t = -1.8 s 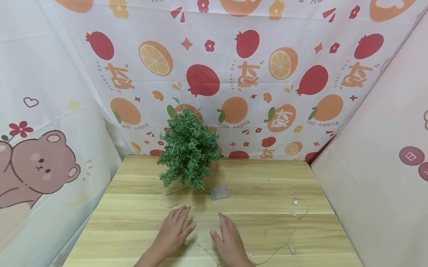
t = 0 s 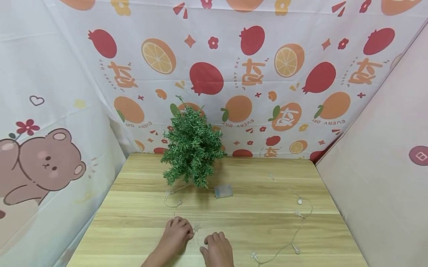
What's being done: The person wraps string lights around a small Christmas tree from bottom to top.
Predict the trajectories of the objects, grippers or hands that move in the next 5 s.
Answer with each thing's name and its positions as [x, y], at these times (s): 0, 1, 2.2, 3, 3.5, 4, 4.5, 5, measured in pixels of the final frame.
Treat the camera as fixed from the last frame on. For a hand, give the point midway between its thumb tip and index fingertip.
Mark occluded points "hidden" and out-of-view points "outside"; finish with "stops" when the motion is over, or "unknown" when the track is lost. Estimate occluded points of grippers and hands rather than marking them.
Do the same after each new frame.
string lights with battery box: [254, 257] [255, 257] [231, 200] [219, 213] [221, 214] [221, 208] [223, 200] [235, 189]
left hand: [180, 238] [188, 229] [171, 216] [148, 195] [143, 185] [141, 175] [144, 167] [151, 164]
right hand: [191, 249] [203, 226] [225, 203] [211, 218] [215, 220] [214, 213] [218, 206] [235, 197]

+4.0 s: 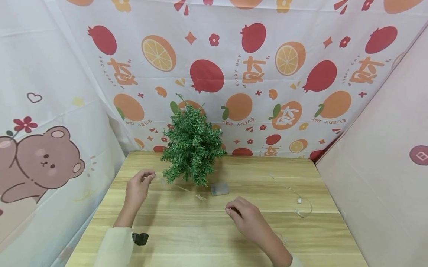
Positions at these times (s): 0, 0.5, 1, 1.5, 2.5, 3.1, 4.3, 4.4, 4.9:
string lights with battery box: [221, 207] [223, 199] [235, 189] [247, 179] [244, 162] [239, 155] [238, 144] stops
left hand: [141, 174] [144, 166] [151, 163] [158, 165] [161, 171] [193, 168] [226, 143] [227, 143] [227, 137]
right hand: [214, 212] [218, 205] [235, 196] [251, 185] [247, 164] [235, 158] [228, 145] [228, 145] [230, 151]

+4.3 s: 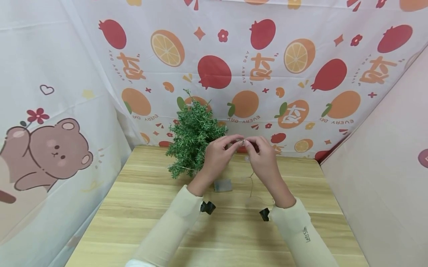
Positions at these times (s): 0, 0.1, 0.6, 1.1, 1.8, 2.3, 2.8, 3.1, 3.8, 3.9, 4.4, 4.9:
string lights with battery box: [244, 142] [244, 142] [245, 143] [247, 143] [256, 153] [260, 155] [265, 155] [264, 151] [261, 125] [262, 124] [262, 124] [259, 126]
left hand: [232, 141] [233, 140] [233, 134] [229, 130] [230, 128] [230, 127] [236, 142] [235, 139] [241, 126] [245, 121] [254, 116] [253, 119]
right hand: [233, 142] [234, 142] [235, 148] [244, 164] [260, 186] [272, 188] [287, 162] [281, 146] [263, 120] [261, 120] [253, 122] [251, 122]

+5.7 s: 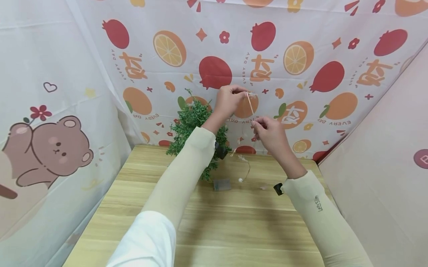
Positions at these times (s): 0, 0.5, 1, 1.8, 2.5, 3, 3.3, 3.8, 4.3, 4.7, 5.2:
string lights with battery box: [246, 119] [237, 112] [229, 109] [222, 106] [219, 107] [216, 114] [214, 116] [206, 117] [202, 125] [194, 127] [190, 129]
left hand: [237, 91] [226, 80] [217, 70] [209, 55] [203, 57] [197, 71] [194, 74] [192, 76] [184, 69] [177, 67] [167, 71]
right hand: [241, 124] [242, 125] [237, 128] [234, 134] [241, 135] [237, 131] [225, 134] [196, 155] [195, 151] [190, 166] [186, 164]

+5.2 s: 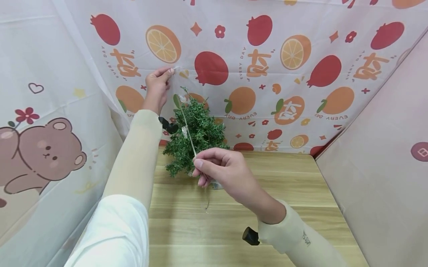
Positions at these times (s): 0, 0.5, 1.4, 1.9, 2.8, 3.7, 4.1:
string lights with battery box: [186, 128] [184, 140] [185, 155] [185, 163] [192, 167] [206, 165] [212, 174]
left hand: [161, 68] [155, 90] [149, 115] [143, 125] [151, 142] [162, 145] [205, 146]
right hand: [183, 164] [184, 166] [190, 181] [204, 192] [240, 192] [271, 179] [253, 167]

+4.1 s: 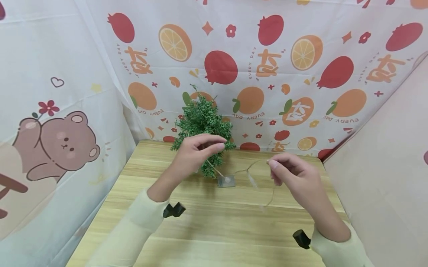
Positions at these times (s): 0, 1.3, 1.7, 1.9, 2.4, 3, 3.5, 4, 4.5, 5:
string lights with battery box: [219, 172] [235, 144] [230, 141] [228, 137] [220, 134] [216, 130] [215, 130] [201, 120] [195, 132] [199, 140]
left hand: [213, 145] [233, 115] [227, 93] [224, 86] [215, 79] [209, 70] [196, 70] [183, 71] [176, 89] [180, 103]
right hand: [260, 167] [247, 163] [245, 163] [244, 161] [239, 154] [220, 141] [209, 134] [190, 129] [185, 145] [191, 153]

